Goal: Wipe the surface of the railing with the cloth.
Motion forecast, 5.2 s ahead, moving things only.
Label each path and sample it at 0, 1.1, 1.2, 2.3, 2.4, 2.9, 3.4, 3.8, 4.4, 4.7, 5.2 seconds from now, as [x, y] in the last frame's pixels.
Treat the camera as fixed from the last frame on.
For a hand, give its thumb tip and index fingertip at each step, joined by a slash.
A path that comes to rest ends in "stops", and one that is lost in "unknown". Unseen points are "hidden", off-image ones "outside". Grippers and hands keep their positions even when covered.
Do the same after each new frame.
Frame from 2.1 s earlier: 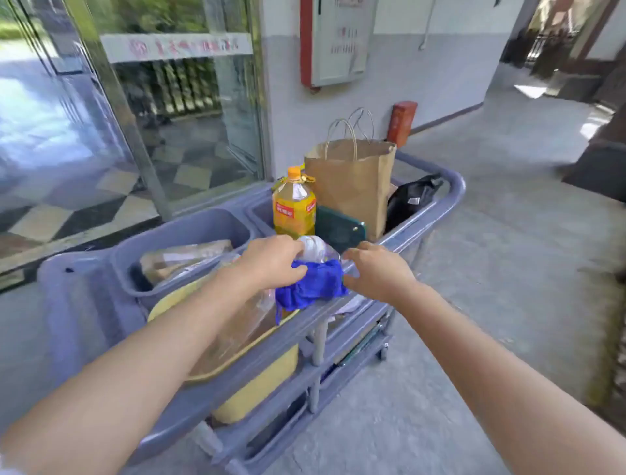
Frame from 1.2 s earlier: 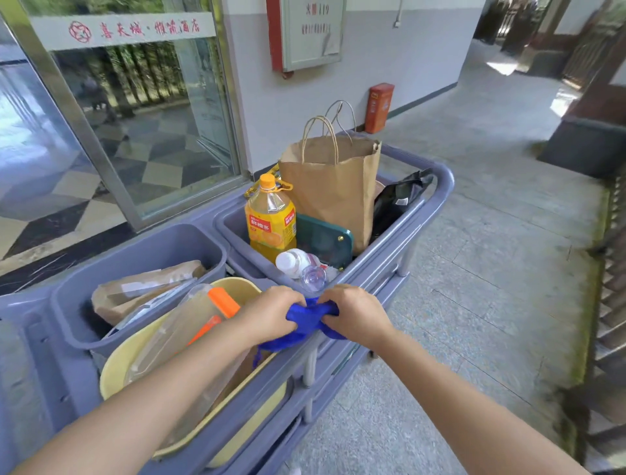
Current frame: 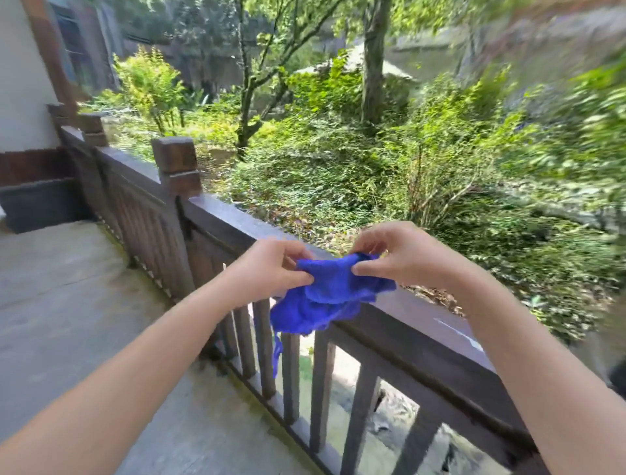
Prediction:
blue cloth: [326, 292] [490, 369] [498, 371] [446, 333] [442, 331] [391, 303] [298, 252] [307, 261] [240, 221] [251, 231] [216, 208]
left hand: [307, 279]/[316, 276] [500, 345]/[468, 344] [501, 343]/[482, 351] [458, 327]/[465, 303] [477, 332]/[479, 310] [417, 309]/[425, 293] [315, 253]/[318, 243] [319, 267]/[331, 255] [250, 222]/[262, 217] [258, 236]/[271, 228] [217, 206]/[230, 203]
right hand: [353, 266]/[352, 265] [514, 353]/[517, 373] [510, 353]/[511, 365] [466, 334]/[478, 311] [487, 336]/[494, 315] [434, 313]/[452, 304] [350, 273]/[373, 266] [328, 261]/[347, 259] [280, 239]/[301, 238] [263, 230]/[284, 231] [227, 214]/[248, 214]

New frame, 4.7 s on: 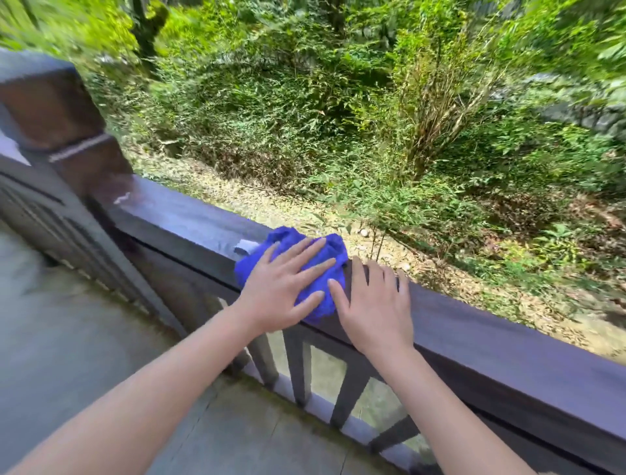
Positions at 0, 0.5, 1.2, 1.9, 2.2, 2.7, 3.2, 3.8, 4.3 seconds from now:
blue cloth: [292, 272] [192, 219] [151, 200] [134, 205] [134, 196] [118, 197] [26, 225] outside outside
left hand: [322, 292]/[333, 260] [196, 221]/[215, 203] [154, 206]/[173, 192] [137, 210]/[147, 191] [136, 200]/[142, 174] [114, 215]/[126, 183] [23, 229]/[39, 208] outside outside
right hand: [334, 280]/[358, 261] [231, 242]/[265, 225] [181, 220]/[225, 206] [155, 202]/[184, 190] [145, 202]/[169, 174] [123, 213]/[133, 190] [47, 219]/[43, 209] outside outside

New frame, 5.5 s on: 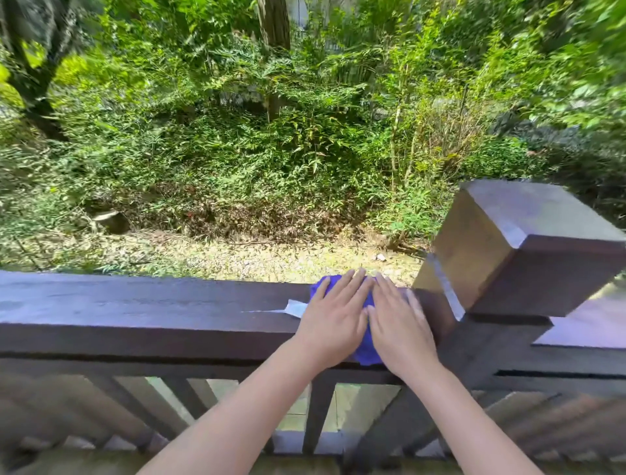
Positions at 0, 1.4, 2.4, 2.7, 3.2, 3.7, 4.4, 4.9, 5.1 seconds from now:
blue cloth: [354, 315] [243, 311] [50, 301] outside outside outside outside outside outside
left hand: [364, 304]/[368, 272] [272, 310]/[268, 275] [69, 305]/[93, 271] outside outside outside outside outside outside
right hand: [370, 303]/[374, 272] [301, 296]/[313, 268] [113, 292]/[150, 264] [39, 294]/[80, 263] outside/[26, 257] outside outside outside outside

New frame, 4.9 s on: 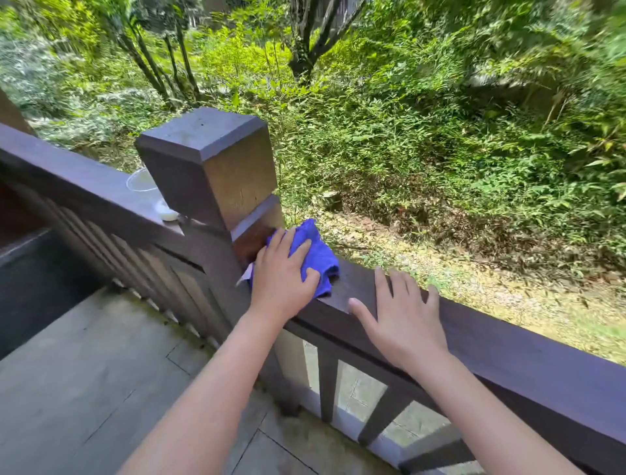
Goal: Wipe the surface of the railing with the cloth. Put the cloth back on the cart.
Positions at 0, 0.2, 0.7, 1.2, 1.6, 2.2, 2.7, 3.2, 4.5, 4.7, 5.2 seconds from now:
blue cloth: [298, 262] [306, 273] [297, 268] [285, 271] [280, 275] [210, 381] [342, 375] hidden hidden hidden hidden
left hand: [308, 267]/[305, 240] [316, 277]/[305, 251] [294, 268]/[295, 243] [282, 285]/[293, 240] [269, 284]/[281, 251] [205, 364]/[222, 347] [345, 346]/[360, 325] unknown
right hand: [355, 298]/[380, 263] [360, 298]/[381, 263] [371, 298]/[382, 267] [280, 292]/[290, 247] [294, 289]/[291, 280] [237, 351]/[233, 341] [391, 357]/[389, 348] unknown

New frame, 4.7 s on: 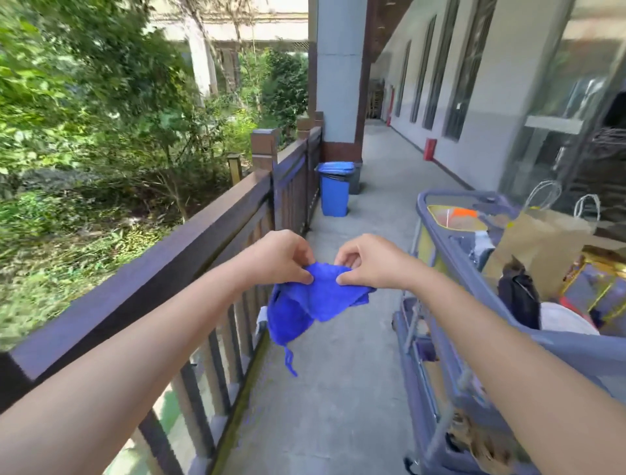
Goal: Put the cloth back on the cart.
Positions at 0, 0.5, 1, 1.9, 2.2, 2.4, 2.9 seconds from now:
blue cloth: [311, 299] [365, 222] [378, 183] [451, 176] [470, 182] [473, 184] [453, 214]
left hand: [309, 276]/[312, 269] [363, 210]/[366, 209] [379, 173]/[382, 173] [454, 170]/[459, 170] [475, 177]/[480, 177] [478, 179]/[482, 180] [461, 210]/[464, 213]
right hand: [341, 279]/[336, 274] [382, 213]/[381, 210] [393, 177]/[392, 177] [465, 173]/[464, 171] [483, 180]/[483, 180] [484, 183]/[485, 182] [459, 214]/[461, 215]

